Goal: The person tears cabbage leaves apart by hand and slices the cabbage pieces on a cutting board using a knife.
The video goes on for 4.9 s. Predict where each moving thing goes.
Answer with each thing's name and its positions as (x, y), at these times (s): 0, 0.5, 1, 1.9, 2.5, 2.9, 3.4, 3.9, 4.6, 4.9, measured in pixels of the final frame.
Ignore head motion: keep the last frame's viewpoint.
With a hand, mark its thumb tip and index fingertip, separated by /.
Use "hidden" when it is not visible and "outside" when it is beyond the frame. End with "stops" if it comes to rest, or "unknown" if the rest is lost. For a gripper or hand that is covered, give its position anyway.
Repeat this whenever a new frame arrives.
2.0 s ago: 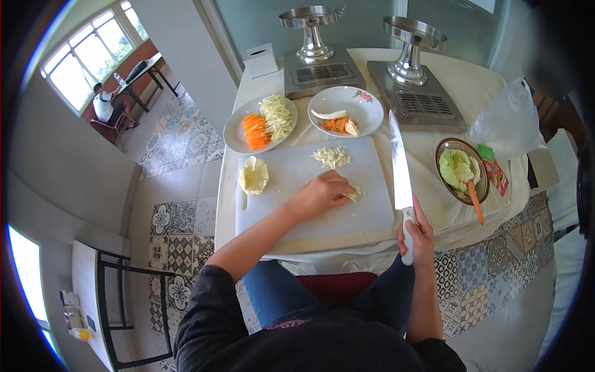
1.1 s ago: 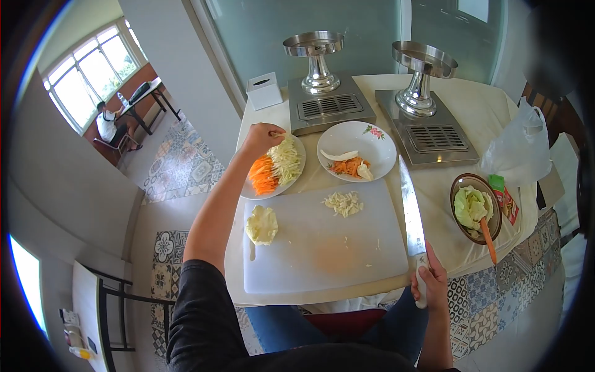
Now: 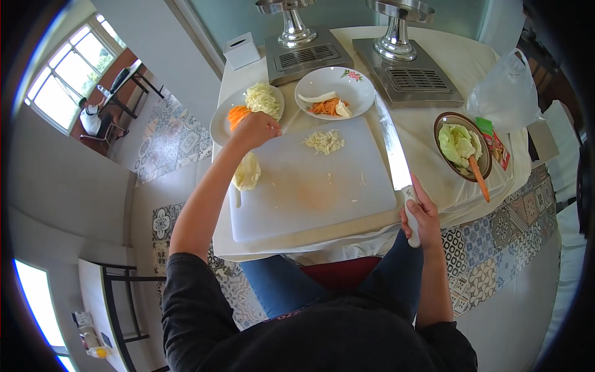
large white-handled knife: (399, 167) (398, 168) (395, 168) (396, 170) (398, 236) (378, 252) (366, 233) (294, 141) (305, 152) (330, 174)
left hand: (276, 133)/(275, 132) (262, 102)/(259, 103) (345, 182)/(353, 169) (327, 166)/(329, 161) (326, 183)/(332, 176) (334, 188)/(338, 182) (315, 168)/(317, 161) (258, 100)/(257, 98) (233, 117)/(228, 119) (238, 176)/(229, 172)
right hand: (408, 201)/(409, 174) (407, 202)/(409, 175) (407, 201)/(407, 175) (407, 201)/(407, 176) (421, 264)/(414, 240) (399, 280)/(392, 254) (388, 262)/(378, 233) (302, 158)/(297, 134) (319, 180)/(317, 154) (345, 210)/(338, 185)

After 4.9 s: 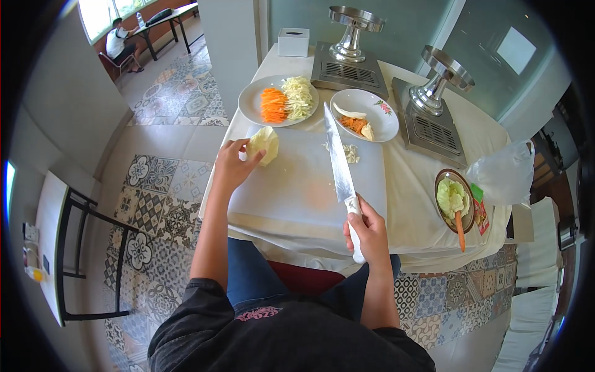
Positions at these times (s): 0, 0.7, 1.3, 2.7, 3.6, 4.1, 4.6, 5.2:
large white-handled knife: (342, 180) (355, 216) (353, 219) (339, 178) stops
pale cabbage chunk: (263, 146) (301, 177) (283, 189) (301, 177) (248, 171) (246, 170) (273, 171) (257, 170)
narrow curled cabbage leaf: hidden hidden hidden (317, 169) (299, 169) (275, 160) hidden hidden
ragged cabbage leaf: hidden hidden hidden hidden hidden hidden (283, 165) (290, 179)
left hand: (256, 150)/(247, 143) (281, 185)/(292, 171) (257, 194)/(270, 170) (292, 182)/(295, 166) (237, 170)/(247, 159) (237, 171)/(243, 158) (270, 183)/(266, 181) (252, 172)/(254, 163)
right hand: (349, 215)/(348, 191) (362, 254)/(362, 229) (360, 258)/(360, 232) (303, 194)/(311, 177) (295, 160)/(294, 160) (272, 157)/(283, 148) (282, 173)/(283, 163) (297, 178)/(294, 165)

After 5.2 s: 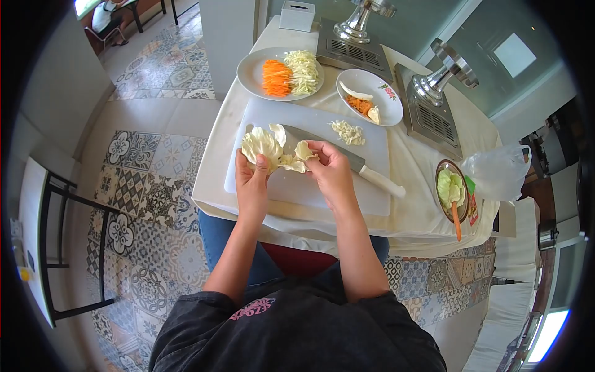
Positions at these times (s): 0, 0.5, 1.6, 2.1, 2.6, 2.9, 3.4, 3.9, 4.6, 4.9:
large white-handled knife: (350, 162) (350, 162) (350, 162) (350, 162) (350, 162) (347, 158) (375, 187) (378, 152) (370, 134) (368, 143)
pale cabbage chunk: (263, 147) (224, 147) (260, 151) (233, 148) (256, 147) (286, 155) (305, 160) (343, 180) (334, 169) (333, 172)
left hand: (260, 150)/(260, 139) (219, 153)/(219, 136) (253, 156)/(251, 153) (226, 150)/(221, 161) (247, 156)/(237, 161) (288, 167)/(279, 149) (308, 170)/(300, 142) (345, 183)/(336, 164) (330, 168)/(323, 156) (328, 171)/(325, 151)
right hand: (306, 158)/(302, 144) (312, 156)/(309, 146) (276, 143)/(277, 139) (306, 173)/(305, 156) (290, 166)/(290, 151) (357, 169)/(367, 148) (394, 217)/(394, 197) (357, 187)/(364, 186) (343, 164)/(357, 162) (356, 163)/(357, 171)

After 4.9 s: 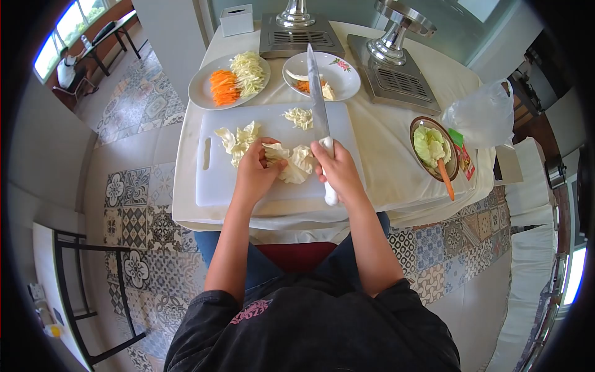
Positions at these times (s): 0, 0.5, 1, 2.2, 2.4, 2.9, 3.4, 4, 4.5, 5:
large white-handled knife: (321, 123) (342, 197) (340, 204) (326, 186) (340, 200) (346, 207) (336, 206) (306, 184) (317, 194) (340, 188)
pale cabbage chunk: (290, 162) (288, 162) (289, 163) (288, 165) (281, 168) (282, 167) (281, 169) (282, 171) (281, 172) (293, 170)
left hand: (285, 162)/(278, 144) (286, 163)/(274, 146) (285, 164)/(271, 152) (270, 166)/(270, 159) (266, 163)/(263, 157) (265, 156)/(263, 148) (270, 163)/(262, 162) (270, 178)/(266, 168) (280, 178)/(269, 167) (242, 164)/(238, 156)
right hand: (309, 147)/(315, 154) (362, 224)/(367, 217) (367, 237)/(378, 233) (351, 213)/(359, 206) (363, 228)/(374, 222) (366, 238)/(378, 234) (360, 234)/(371, 230) (330, 214)/(339, 208) (343, 222)/(344, 213) (347, 215)/(355, 211)

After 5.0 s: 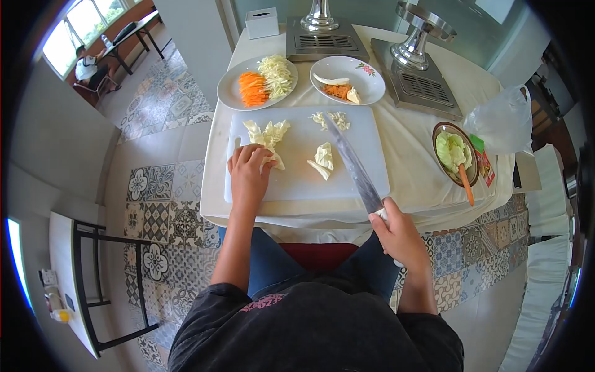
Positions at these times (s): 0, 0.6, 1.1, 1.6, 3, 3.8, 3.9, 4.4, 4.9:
large white-handled knife: (365, 189) (387, 188) (383, 192) (367, 200) (345, 183) stops
pale cabbage chunk: (318, 169) (318, 169) (320, 170) (330, 170) (329, 173) (327, 172) (328, 171) (325, 172) (323, 172)
small folded cabbage piece: (324, 155) (313, 141) (277, 134) stops
left hand: (271, 163)/(268, 156) (319, 150)/(309, 132) (319, 174)/(303, 173) (320, 177)/(322, 167) (329, 175)/(330, 168) (326, 172)/(327, 168) stops
right hand: (371, 216)/(379, 212) (384, 218)/(386, 216) (380, 218)/(383, 220) (372, 223)/(372, 214) (353, 235)/(354, 195) (356, 220)/(353, 184) (357, 221)/(352, 185) (358, 223)/(355, 186) (364, 218)/(356, 185)

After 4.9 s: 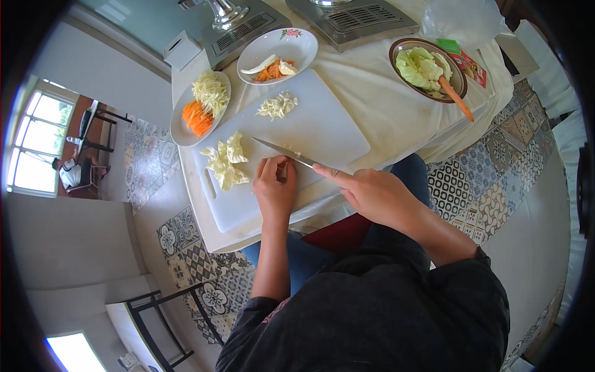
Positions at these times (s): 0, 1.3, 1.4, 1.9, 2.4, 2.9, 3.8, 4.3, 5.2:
large white-handled knife: (308, 163) (322, 168) (322, 169) (334, 169) (322, 167) (319, 166) (325, 164) (321, 167) (318, 166)
right hand: (350, 191)/(323, 162) (354, 189)/(361, 186) (355, 191)/(362, 186) (369, 188)/(373, 183) (355, 190)/(364, 181) (360, 189)/(360, 181) (361, 183)/(366, 179) (354, 190)/(363, 180) (363, 185)/(361, 178)

